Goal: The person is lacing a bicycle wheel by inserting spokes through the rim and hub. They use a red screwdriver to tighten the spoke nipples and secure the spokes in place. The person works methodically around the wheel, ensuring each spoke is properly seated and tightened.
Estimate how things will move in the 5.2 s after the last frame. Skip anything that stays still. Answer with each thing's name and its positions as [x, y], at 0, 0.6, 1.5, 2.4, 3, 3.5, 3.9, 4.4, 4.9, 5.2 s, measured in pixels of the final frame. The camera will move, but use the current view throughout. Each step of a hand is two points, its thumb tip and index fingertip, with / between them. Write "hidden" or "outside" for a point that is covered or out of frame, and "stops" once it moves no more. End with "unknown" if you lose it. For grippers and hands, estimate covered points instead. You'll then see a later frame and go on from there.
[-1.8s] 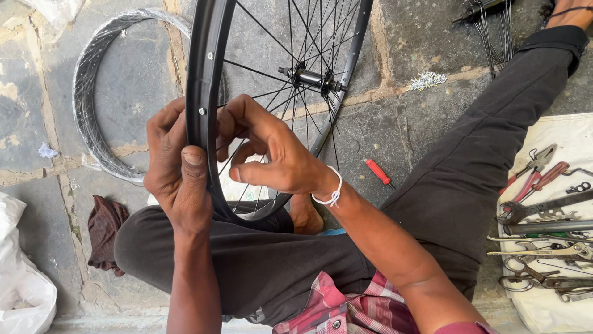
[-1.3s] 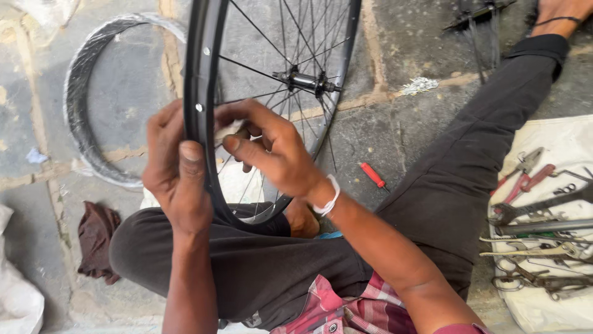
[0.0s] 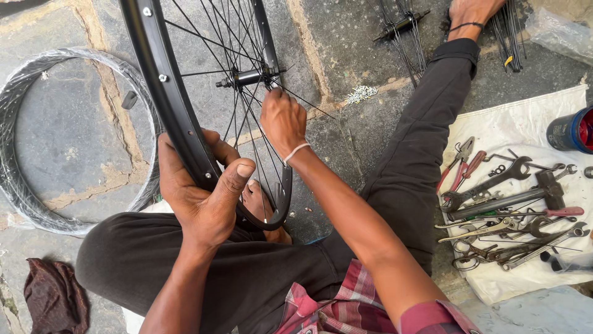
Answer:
black spoked bicycle wheel: [233, 80] [232, 83] [222, 92] [213, 84] [199, 103] [205, 99] [224, 111] [250, 95] [253, 92] [257, 94]
left hand: [252, 163]/[209, 142] [244, 157]/[206, 139] [234, 170]/[199, 161] [262, 159]/[235, 138] [275, 165]/[241, 137] [271, 169]/[249, 137] [181, 175]/[193, 144] [160, 187]/[177, 148] [166, 183]/[186, 147] [170, 181]/[184, 149]
right hand: [268, 93]/[274, 101] [274, 122]/[293, 87] [345, 120]/[355, 112] [346, 67]/[343, 64] [227, 154]/[191, 103] [238, 156]/[191, 117] [233, 154]/[222, 155] [186, 175]/[180, 180] [198, 162]/[187, 171] [195, 169]/[178, 171]

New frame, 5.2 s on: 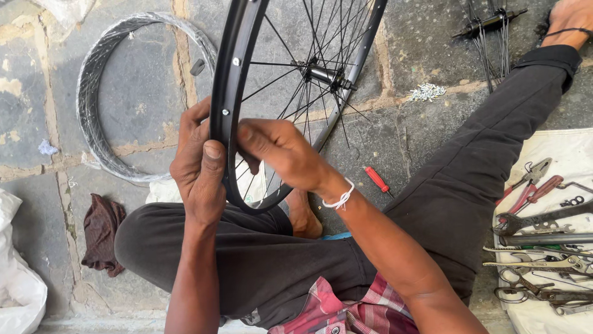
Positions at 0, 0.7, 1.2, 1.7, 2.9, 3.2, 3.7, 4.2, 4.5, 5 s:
black spoked bicycle wheel: [308, 76] [299, 72] [272, 59] [251, 70] [261, 62] [258, 76] [241, 84] [250, 83] [268, 90] [311, 76]
small silver spoke nipple: hidden [244, 131] hidden hidden [284, 66] [293, 63] [289, 70] [283, 87] [244, 110] [221, 118]
small silver spoke nipple: hidden hidden hidden hidden [410, 39] [329, 76] [280, 129] hidden hidden hidden
left hand: [215, 147]/[231, 119] [284, 163]/[237, 108] [262, 117]/[227, 88] [276, 138]/[244, 108] [313, 152]/[289, 108] [317, 155]/[296, 116] [311, 156]/[287, 116] [288, 143]/[287, 144] [225, 147]/[229, 111] [215, 153]/[219, 121]
right hand: [237, 140]/[221, 140] [307, 105]/[314, 86] [280, 104]/[274, 69] [348, 88]/[356, 75] [424, 41]/[411, 30] [335, 74]/[325, 59] [284, 133]/[279, 86] [308, 109]/[330, 82] [257, 145]/[245, 131] [232, 142]/[229, 148]

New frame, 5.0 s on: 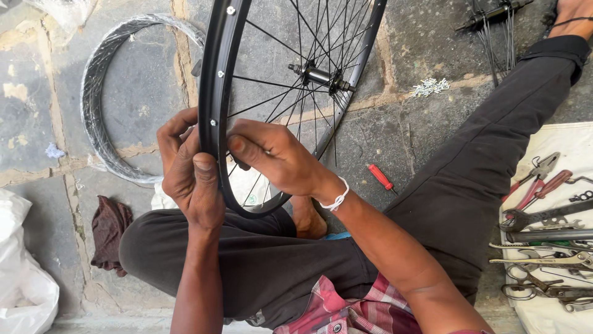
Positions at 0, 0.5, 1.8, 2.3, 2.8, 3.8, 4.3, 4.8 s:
black spoked bicycle wheel: [304, 79] [297, 78] [246, 102] [244, 105] [252, 109] [255, 115] [257, 109] [248, 109]
red-handled screwdriver: [383, 178] [383, 178] [553, 145] outside outside outside [566, 139] outside
small silver spoke nipple: hidden hidden [307, 132] [309, 127] [315, 128] [318, 136] [321, 127] [312, 130]
left hand: [207, 159]/[211, 125] [206, 154]/[210, 122] [321, 130]/[314, 127] [316, 124]/[316, 127] [325, 125]/[321, 137] [327, 133]/[324, 141] [332, 123]/[327, 138] [314, 126]/[330, 120]
right hand: [225, 146]/[222, 153] [258, 176]/[251, 142] [326, 217]/[369, 220] [551, 204]/outside unknown

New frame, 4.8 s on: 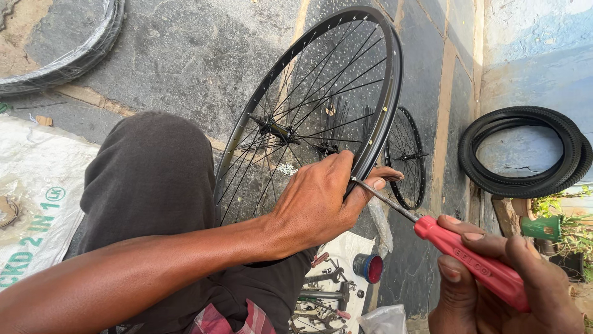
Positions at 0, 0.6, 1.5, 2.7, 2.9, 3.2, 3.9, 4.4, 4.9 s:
red-handled screwdriver: [449, 243] [441, 240] [440, 237] [451, 249] [448, 250] [442, 249] [437, 251] [442, 246] [445, 247]
left hand: [382, 183]/[360, 179] [380, 186]/[350, 184] [379, 184]/[350, 178] [379, 190]/[375, 172] [377, 192]/[370, 176] [381, 190]/[377, 173] [377, 186]/[363, 175] [377, 193]/[377, 170] [378, 192]/[379, 167]
right hand: [462, 258]/[508, 251] [444, 250]/[514, 217] [431, 260]/[523, 235] [470, 263]/[516, 252] [455, 260]/[507, 257] [455, 266]/[506, 240] [433, 265]/[532, 246] [429, 263]/[535, 238] [435, 259]/[539, 247]

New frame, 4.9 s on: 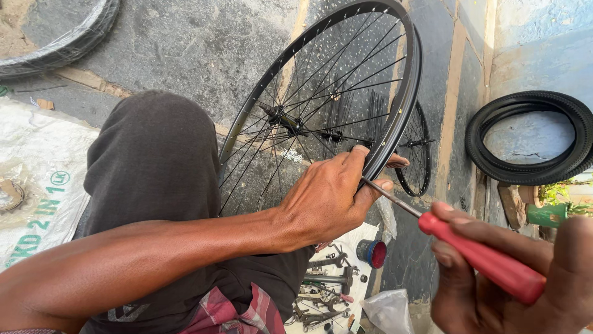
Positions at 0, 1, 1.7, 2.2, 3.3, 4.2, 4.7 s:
black spoked bicycle wheel: [306, 121] [308, 120] [335, 123] [356, 109] [361, 111] [353, 110] [341, 109]
red-handled screwdriver: [456, 240] [454, 246] [462, 200] [208, 205] stops
left hand: [385, 182]/[387, 157] [383, 185]/[381, 163] [367, 147]/[358, 136] [332, 140]/[317, 126] [329, 164]/[322, 128] [325, 153]/[318, 119] [306, 153]/[303, 127]
right hand: [444, 253]/[559, 242] [439, 256]/[513, 244] [402, 161]/[422, 159] [276, 167]/[275, 169] [264, 104]/[262, 112] [277, 139]/[276, 138] [278, 138]/[284, 133]

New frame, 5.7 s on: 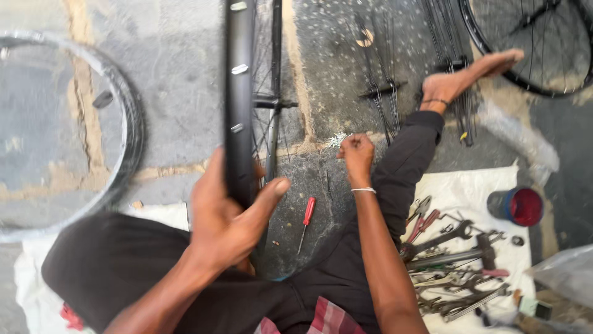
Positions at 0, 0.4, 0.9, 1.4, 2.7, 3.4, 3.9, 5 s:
black spoked bicycle wheel: [255, 102] [236, 125] [225, 128] [220, 128] [279, 132] [280, 124] [256, 137] [237, 123]
left hand: [283, 183]/[254, 170] [298, 180]/[271, 158] [295, 173]/[272, 156] [268, 168]/[257, 148] [180, 190]/[188, 155] [231, 220]/[187, 167] [246, 185]/[218, 171] [273, 202]/[244, 192]
right hand: [344, 138]/[346, 138] [287, 158]/[281, 154] [269, 169]/[259, 132] [283, 142]/[292, 108] [219, 193]/[205, 169] [238, 173]/[237, 142] [254, 159]/[256, 150] [327, 157]/[330, 155]

